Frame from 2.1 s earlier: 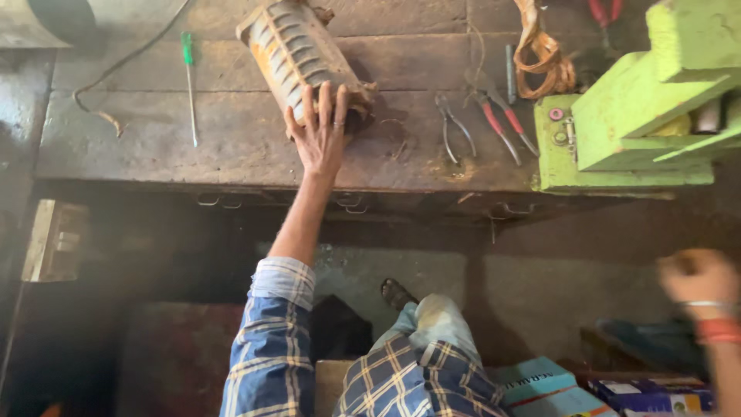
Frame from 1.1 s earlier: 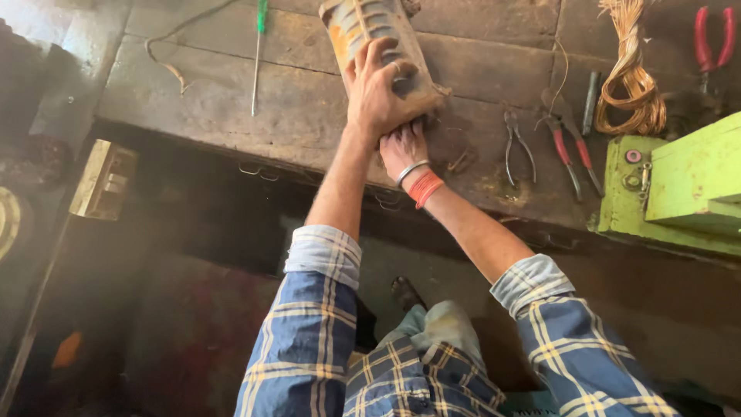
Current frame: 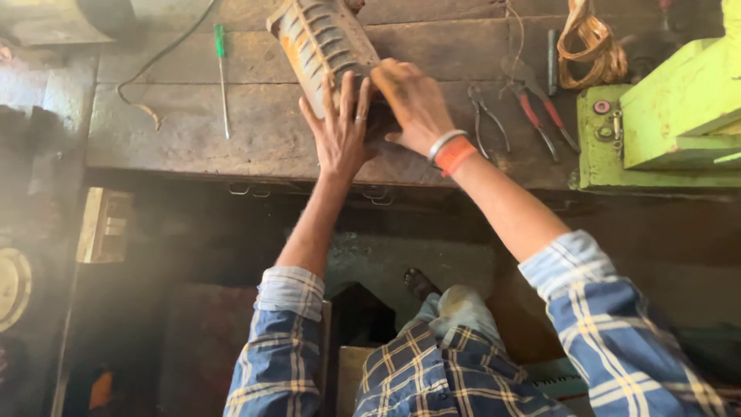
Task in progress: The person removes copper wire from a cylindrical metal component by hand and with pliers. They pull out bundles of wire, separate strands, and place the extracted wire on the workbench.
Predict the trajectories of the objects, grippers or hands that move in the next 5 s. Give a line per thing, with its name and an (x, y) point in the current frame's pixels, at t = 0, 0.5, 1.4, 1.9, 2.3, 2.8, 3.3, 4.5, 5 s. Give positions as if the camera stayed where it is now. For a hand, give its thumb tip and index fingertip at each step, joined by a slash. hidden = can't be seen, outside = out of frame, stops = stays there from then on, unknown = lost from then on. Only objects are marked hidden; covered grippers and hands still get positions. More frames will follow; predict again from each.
ribbed cylindrical metal motor housing: (328, 60) (332, 56) (335, 45) (344, 43) (337, 51) (346, 52) (350, 44) (352, 65) (352, 68)
left hand: (369, 133)/(364, 83) (359, 120)/(366, 84) (400, 85)/(386, 67) (402, 74)/(385, 60) (402, 85)/(368, 47) (379, 124)/(375, 71) (379, 106)/(378, 64) (383, 109)/(375, 54) (380, 114)/(382, 57)
right hand: (391, 130)/(383, 70) (388, 104)/(378, 75) (383, 102)/(374, 99) (390, 101)/(383, 116) (388, 132)/(376, 130) (403, 139)/(388, 135) (384, 111)/(375, 108) (399, 118)/(397, 137) (517, 275)/(516, 298)

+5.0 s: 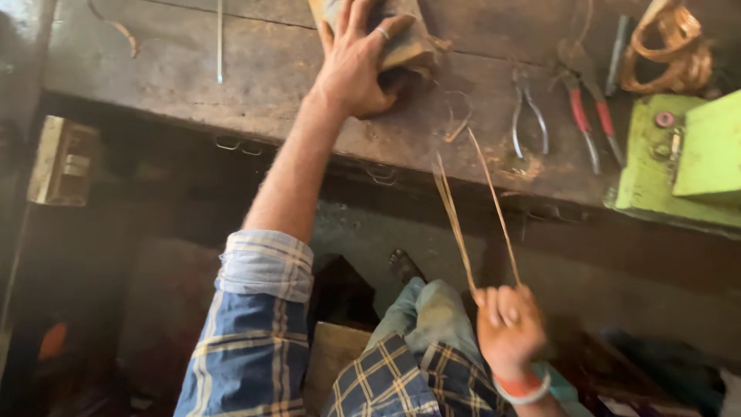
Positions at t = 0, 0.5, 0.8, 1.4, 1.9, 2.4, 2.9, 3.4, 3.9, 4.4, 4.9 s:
ribbed cylindrical metal motor housing: (370, 25) (372, 20) (370, 16) (370, 21) (376, 25) (369, 9) (364, 6) (378, 29) (374, 23) (369, 24) (372, 35)
bunch of loose copper wire strands: (492, 272) (458, 201) (439, 164) (428, 145) (411, 132) (414, 134) (426, 162) (578, 307) (496, 215) (406, 149) (406, 150)
left hand: (398, 88)/(409, 17) (396, 87)/(411, 17) (400, 89)/(407, 16) (399, 89)/(405, 15) (389, 85)/(403, 16) (389, 88)/(405, 17) (393, 93)/(405, 18) (399, 84)/(407, 19) (401, 77)/(404, 29) stops
right hand: (527, 295)/(522, 319) (475, 208)/(472, 210) (424, 117)/(420, 112) (407, 95)/(407, 84) (413, 78)/(409, 98) (418, 93)/(414, 111) (447, 159)/(441, 187) (587, 330)/(580, 343) (509, 207)/(503, 207) (417, 97)/(403, 103) (412, 79)/(403, 74)

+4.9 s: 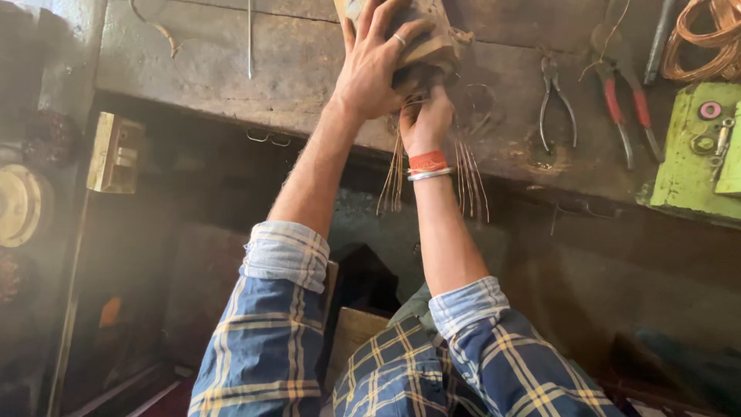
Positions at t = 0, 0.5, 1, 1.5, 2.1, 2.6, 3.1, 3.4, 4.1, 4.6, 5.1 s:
ribbed cylindrical metal motor housing: (397, 28) (397, 32) (392, 17) (389, 10) (404, 18) (399, 14) (399, 16) (399, 20) (401, 26) (406, 28) (397, 18)
bunch of loose copper wire strands: (431, 145) (434, 143) (427, 147) (457, 191) (682, 360) (423, 172) (427, 132) (413, 130) (437, 142) (571, 275) (606, 304)
left hand: (412, 83)/(426, 25) (413, 73)/(433, 21) (406, 70)/(429, 18) (413, 68)/(429, 19) (416, 78)/(435, 17) (414, 80)/(435, 16) (422, 74)/(430, 19) (403, 77)/(424, 14) (417, 68)/(421, 12) (421, 73)/(426, 8) (420, 93)/(419, 2)
right hand: (439, 72)/(429, 66) (442, 75)/(433, 85) (447, 120)/(441, 146) (478, 187)/(476, 215) (651, 361)/(642, 376) (427, 155)/(418, 152) (440, 73)/(431, 59) (455, 86)/(442, 76) (451, 105)/(440, 127) (611, 308)/(601, 329) (633, 339)/(618, 359)

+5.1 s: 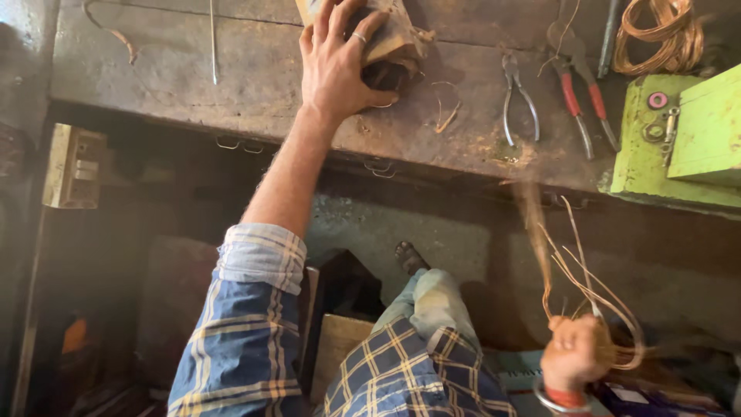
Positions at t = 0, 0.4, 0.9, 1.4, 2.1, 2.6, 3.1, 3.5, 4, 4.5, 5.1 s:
ribbed cylindrical metal motor housing: (360, 28) (366, 25) (368, 32) (360, 36) (360, 34) (373, 47) (374, 43) (369, 37) (362, 28) stops
bunch of loose copper wire strands: (573, 295) (632, 338) (430, 179) (423, 137) (461, 194) (626, 316) (640, 343) (600, 305) (420, 157) (400, 137) (436, 191)
left hand: (387, 99)/(380, 12) (388, 100)/(386, 15) (388, 101)/(386, 17) (386, 86)/(380, 20) (387, 100)/(383, 20) (390, 100)/(383, 25) (389, 97)/(386, 24) (389, 95)/(388, 19) (384, 82)/(384, 22) (399, 67)/(381, 21) (401, 53)/(381, 16)
right hand: (599, 327)/(587, 348) (657, 326)/(642, 353) (439, 148)/(426, 150) (401, 86)/(399, 82) (474, 202)/(470, 226) (675, 335)/(643, 362) (695, 364)/(683, 391) (596, 267)/(591, 283) (413, 108)/(403, 109) (408, 69)/(392, 59) (456, 184)/(443, 210)

